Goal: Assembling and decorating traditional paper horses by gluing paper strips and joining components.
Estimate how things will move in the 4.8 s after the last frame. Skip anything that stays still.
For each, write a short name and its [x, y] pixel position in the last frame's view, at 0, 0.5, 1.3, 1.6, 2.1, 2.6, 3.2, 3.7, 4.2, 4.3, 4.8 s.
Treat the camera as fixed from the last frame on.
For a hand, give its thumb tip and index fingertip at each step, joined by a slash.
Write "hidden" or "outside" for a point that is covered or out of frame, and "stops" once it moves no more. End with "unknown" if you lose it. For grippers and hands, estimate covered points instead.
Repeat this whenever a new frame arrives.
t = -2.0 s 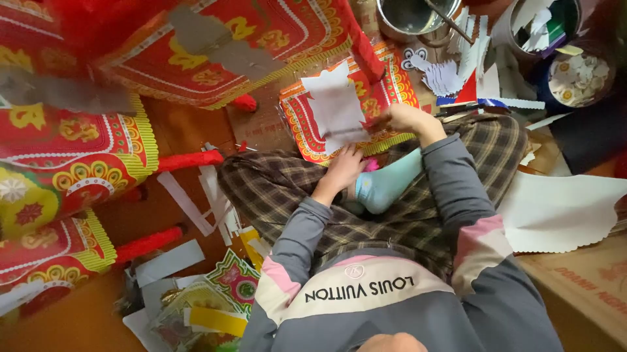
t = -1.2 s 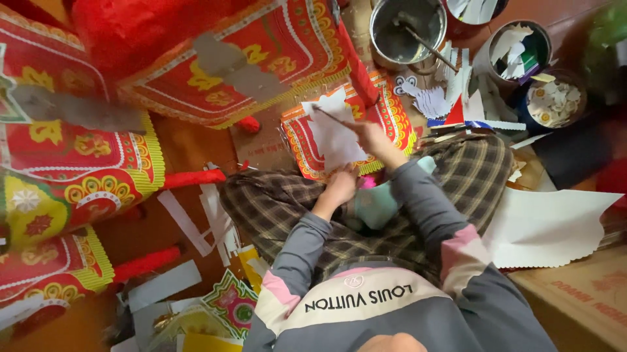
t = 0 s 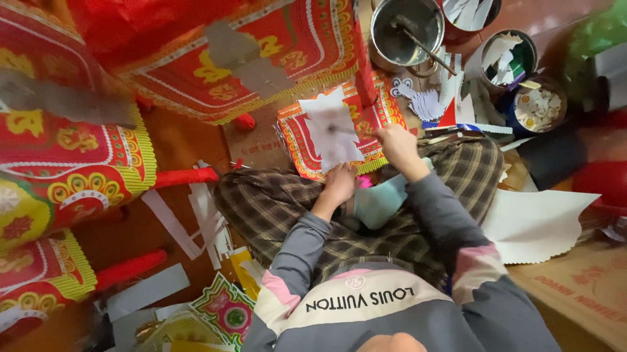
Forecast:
glue brush: [361, 133] [416, 135] [426, 49] stops
pink and green floral paper cutout: [331, 130] [333, 128] [330, 130] [333, 128] [336, 121] [334, 121] [329, 122] [341, 131] [284, 122] [269, 102] outside
left hand: [361, 179]/[354, 171] [364, 181]/[358, 171] [321, 140]/[312, 138] [322, 129]/[313, 130] [333, 126]/[317, 122] [329, 122]/[319, 119] [329, 124]/[312, 117] [316, 130]/[324, 123] [250, 137]/[249, 133] [206, 118]/[213, 111] outside
right hand: [381, 138]/[377, 139] [410, 150]/[408, 150] [360, 148]/[349, 134] [362, 150]/[351, 142] [361, 151]/[353, 141] [357, 148]/[347, 139] [350, 150]/[340, 138] [353, 129]/[356, 129] [307, 110]/[299, 100] [278, 74]/[267, 59] outside

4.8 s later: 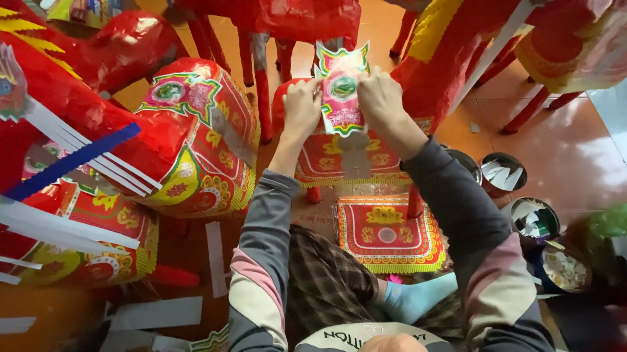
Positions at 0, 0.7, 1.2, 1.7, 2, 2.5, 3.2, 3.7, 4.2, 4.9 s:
pink and green floral paper cutout: [342, 90] [342, 95] [340, 105] [340, 106] [335, 101] [338, 102] [305, 86] stops
red paper horse: [358, 132] [358, 132] [358, 132] [358, 132] [358, 132] [358, 132] [330, 107] [371, 104] [411, 87] [420, 101]
left hand: [320, 93]/[323, 83] [343, 117]/[329, 87] [327, 126]/[320, 86] [327, 126]/[321, 85] [328, 126]/[320, 83] [319, 144]/[319, 88] [401, 218]/[388, 203] [388, 224]/[375, 218] [359, 181]/[355, 160] [354, 182]/[353, 164]
right hand: [364, 88]/[362, 87] [363, 88]/[364, 89] [316, 81]/[310, 75] [308, 61]/[325, 81] [333, 119]/[346, 81] [371, 129]/[367, 100] [400, 184]/[399, 170] [420, 174]/[425, 166] [424, 178]/[436, 166] [423, 176]/[434, 163]

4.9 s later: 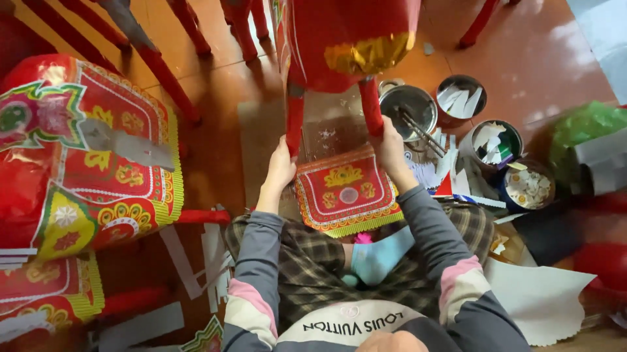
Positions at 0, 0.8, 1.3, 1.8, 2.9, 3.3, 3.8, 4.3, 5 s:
glue brush: [421, 134] [421, 134] [421, 134] [421, 134] [421, 134] [422, 121] [426, 128] [399, 123] [401, 193]
red paper horse: [343, 44] [334, 47] [343, 101] stops
scalloped red and yellow paper bib with white back: [537, 301] [537, 301] [537, 301] [552, 304] [375, 204] [353, 192] [353, 192] [359, 193] [353, 193]
left hand: [295, 158]/[289, 136] [301, 161]/[289, 144] [336, 200]/[334, 194] [337, 204]/[335, 197] [338, 204]/[333, 190] [317, 201]/[318, 191] [324, 203]/[316, 186] [324, 210]/[312, 184] [321, 211]/[299, 184]
right hand: [368, 135]/[377, 116] [430, 179]/[429, 168] [511, 289]/[511, 290] [491, 298]/[490, 301] [341, 213]/[333, 208] [434, 134]/[437, 134] [440, 138]/[438, 137] [417, 143]/[410, 134] [421, 207]/[409, 199]

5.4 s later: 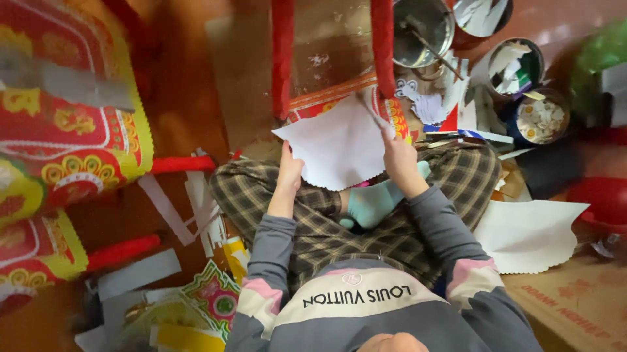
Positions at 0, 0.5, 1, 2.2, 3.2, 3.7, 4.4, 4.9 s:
glue brush: [377, 117] [307, 143] [323, 162] [391, 104] [421, 63] stops
scalloped red and yellow paper bib with white back: [335, 144] [340, 135] [340, 134] [334, 134] [348, 137] [346, 139] [338, 161] [342, 72]
left hand: [305, 163]/[285, 139] [304, 162]/[287, 144] [299, 148]/[299, 144] [291, 155]/[286, 147] [323, 151]/[315, 137] [323, 143]/[318, 135] [281, 105]/[291, 96] [232, 3]/outside
right hand: [391, 147]/[385, 129] [327, 158]/[312, 149] [343, 179]/[331, 170] [414, 122]/[408, 114] [410, 96]/[413, 97] [337, 127]/[340, 117] [367, 145]/[363, 131] outside

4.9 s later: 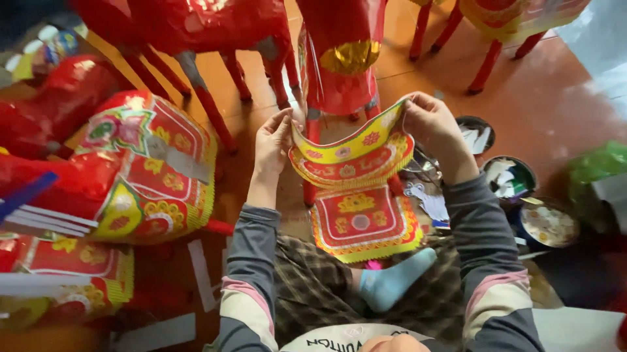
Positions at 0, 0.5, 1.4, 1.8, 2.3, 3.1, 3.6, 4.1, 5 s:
red paper horse: [341, 68] [341, 68] [341, 68] [341, 68] [341, 68] [341, 68] [341, 68] [341, 99] [326, 132]
scalloped red and yellow paper bib with white back: [351, 154] [343, 124] [341, 131] [335, 137] [338, 126] [334, 123] [334, 123] [334, 123] [332, 171]
left hand: [291, 117]/[290, 110] [296, 78]/[296, 77] [298, 63]/[301, 68] [299, 69]/[300, 69] [300, 54]/[289, 40] [302, 63]/[296, 71] [300, 95]/[290, 69] [308, 152]/[305, 142] [309, 189]/[302, 177]
right hand: [402, 104]/[398, 105] [387, 57]/[382, 69] [372, 59]/[369, 51] [370, 70]/[370, 62] [367, 49]/[368, 40] [376, 39]/[373, 40] [389, 71]/[376, 71] [366, 134]/[366, 125] [401, 172]/[401, 173]

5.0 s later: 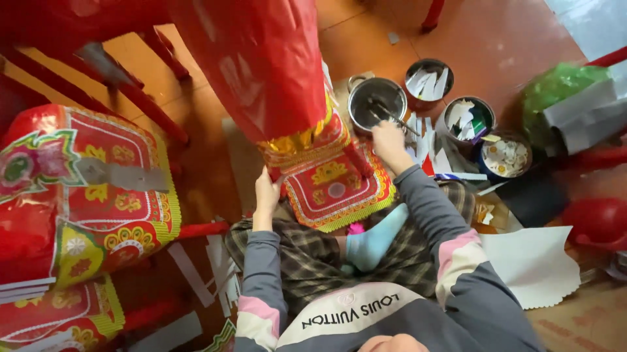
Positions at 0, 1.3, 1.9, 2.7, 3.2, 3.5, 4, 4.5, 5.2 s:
glue brush: [382, 117] [365, 40] [361, 60] [381, 114] [373, 125] [405, 11] hidden hidden [406, 66]
red paper horse: [289, 108] [273, 88] [267, 81] [278, 97] [277, 89] [261, 85] stops
left hand: [284, 176]/[274, 164] [284, 165]/[254, 103] [284, 162]/[254, 106] [283, 162]/[276, 136] [283, 163]/[285, 151] [276, 168]/[274, 126] [276, 154]/[270, 112] [272, 150]/[266, 112] [276, 140]/[271, 112]
right hand: [377, 137]/[377, 138] [397, 84]/[391, 62] [401, 87]/[382, 78] [385, 122]/[387, 123] [385, 134]/[378, 131] [445, 65]/[443, 49] outside/[333, 83] [231, 39]/[276, 126] [420, 63]/[418, 51]

